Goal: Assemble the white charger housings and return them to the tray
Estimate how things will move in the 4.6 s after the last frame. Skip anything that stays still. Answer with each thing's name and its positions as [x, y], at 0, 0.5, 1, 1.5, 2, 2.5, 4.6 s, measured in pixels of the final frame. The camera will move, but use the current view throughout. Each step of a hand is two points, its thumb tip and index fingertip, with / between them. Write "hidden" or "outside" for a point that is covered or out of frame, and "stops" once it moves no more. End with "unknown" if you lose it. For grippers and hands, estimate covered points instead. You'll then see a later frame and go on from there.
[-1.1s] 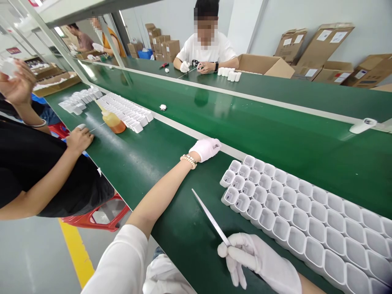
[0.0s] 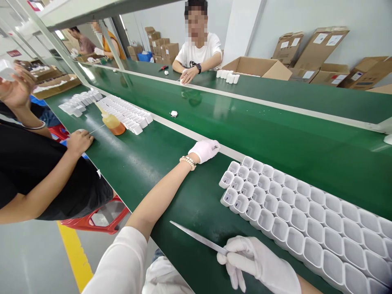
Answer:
long metal tweezers: [201, 238] [201, 249] [202, 242] [200, 239] [199, 243] [202, 232] [215, 212]
left hand: [218, 152]/[217, 152] [217, 152]/[218, 152] [217, 152]/[217, 152] [217, 152]/[217, 152] [219, 154]/[221, 152] [221, 156]/[218, 159] [232, 173]/[234, 165]
right hand: [223, 259]/[219, 271] [224, 263]/[219, 271] [225, 248]/[222, 260] [224, 253]/[222, 264] [225, 252]/[221, 260] [225, 242]/[220, 252] [244, 208]/[240, 202]

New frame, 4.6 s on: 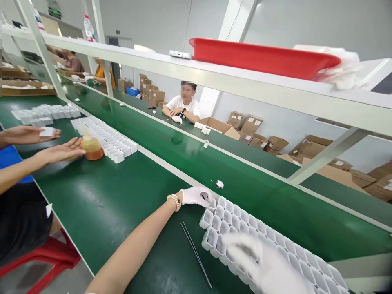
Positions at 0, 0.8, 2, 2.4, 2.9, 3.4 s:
white charger housing: [211, 203] [217, 189] [243, 222] [241, 221] [248, 227] [251, 228]
white-capped charger circuit insert: [220, 185] [232, 190] [278, 238] [264, 234] [279, 239] [269, 240]
left hand: [209, 212]/[210, 204] [221, 198]/[222, 181] [227, 217]/[280, 211] [226, 218]/[279, 207] [235, 226]/[284, 216] [256, 237]/[311, 232]
right hand: [225, 249]/[220, 243] [226, 186]/[225, 183] [268, 244]/[276, 220] [254, 239]/[252, 223] [262, 246]/[299, 234] [262, 243]/[259, 234]

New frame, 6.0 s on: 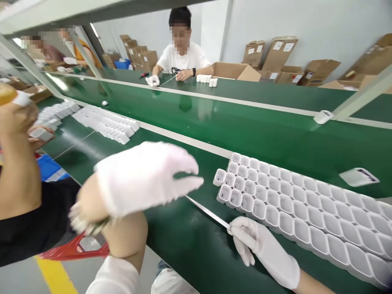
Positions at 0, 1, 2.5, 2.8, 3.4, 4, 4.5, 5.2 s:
long metal tweezers: [211, 214] [212, 214] [207, 223] [206, 223] [206, 226] [209, 221] [206, 226] [207, 223]
right hand: [227, 227]/[230, 240] [230, 228]/[232, 241] [230, 235]/[233, 246] [231, 234]/[233, 246] [231, 233]/[233, 244] [232, 230]/[234, 242] [231, 233]/[234, 244] [230, 228]/[232, 242]

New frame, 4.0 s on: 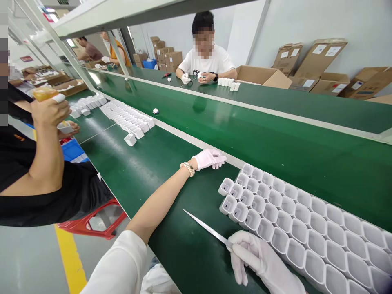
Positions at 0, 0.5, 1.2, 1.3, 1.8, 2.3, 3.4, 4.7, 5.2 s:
long metal tweezers: [208, 229] [205, 232] [205, 230] [204, 231] [205, 231] [203, 236] [201, 239] hidden [199, 234]
white charger housing: [226, 186] [226, 186] [226, 186] [226, 186] [226, 186] [226, 186] [225, 183] [222, 170] [222, 170]
left hand: [228, 160]/[222, 165] [228, 159]/[222, 165] [228, 159]/[222, 165] [228, 159]/[222, 165] [228, 159]/[222, 165] [229, 163]/[223, 167] [227, 184]/[230, 176] [223, 179]/[229, 171] [226, 179]/[231, 170]
right hand: [230, 243]/[231, 256] [229, 246]/[230, 258] [229, 241]/[229, 256] [229, 244]/[229, 256] [229, 245]/[230, 257] [229, 248]/[228, 258] [228, 243]/[225, 251] unknown

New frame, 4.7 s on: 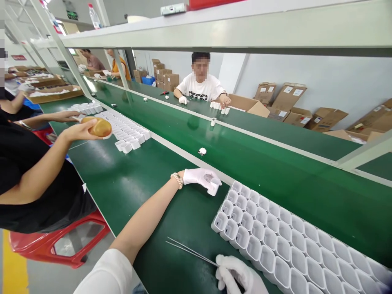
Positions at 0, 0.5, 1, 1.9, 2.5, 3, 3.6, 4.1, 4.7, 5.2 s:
white charger housing: [214, 185] [215, 186] [216, 186] [227, 178] [243, 193] [254, 211] [260, 217] [285, 220] [270, 207] [272, 189]
white-capped charger circuit insert: [203, 151] [203, 151] [203, 151] [243, 170] [340, 240] [331, 252] [311, 245] [320, 243] hidden hidden
left hand: [214, 195]/[219, 187] [217, 195]/[221, 187] [220, 194]/[223, 187] [225, 193]/[231, 175] [226, 199]/[239, 190] [228, 209]/[241, 210] [231, 209]/[241, 212] [246, 215]/[261, 201] [257, 211]/[264, 187] [212, 171]/[208, 169]

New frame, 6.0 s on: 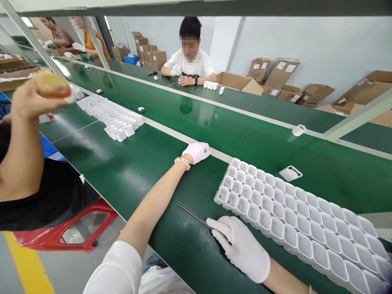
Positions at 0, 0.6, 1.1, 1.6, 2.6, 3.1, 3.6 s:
long metal tweezers: [197, 216] [197, 216] [184, 202] [184, 202] hidden hidden hidden
left hand: [211, 154]/[206, 153] [209, 154]/[205, 155] [213, 155]/[209, 152] [216, 154]/[212, 153] [215, 154]/[210, 153] [214, 155]/[211, 153] [225, 167]/[232, 166]
right hand: [216, 228]/[208, 224] [215, 234]/[207, 222] [189, 246]/[186, 210] [188, 222]/[185, 195] [186, 223]/[182, 197] [181, 222]/[177, 199] [177, 223]/[174, 205]

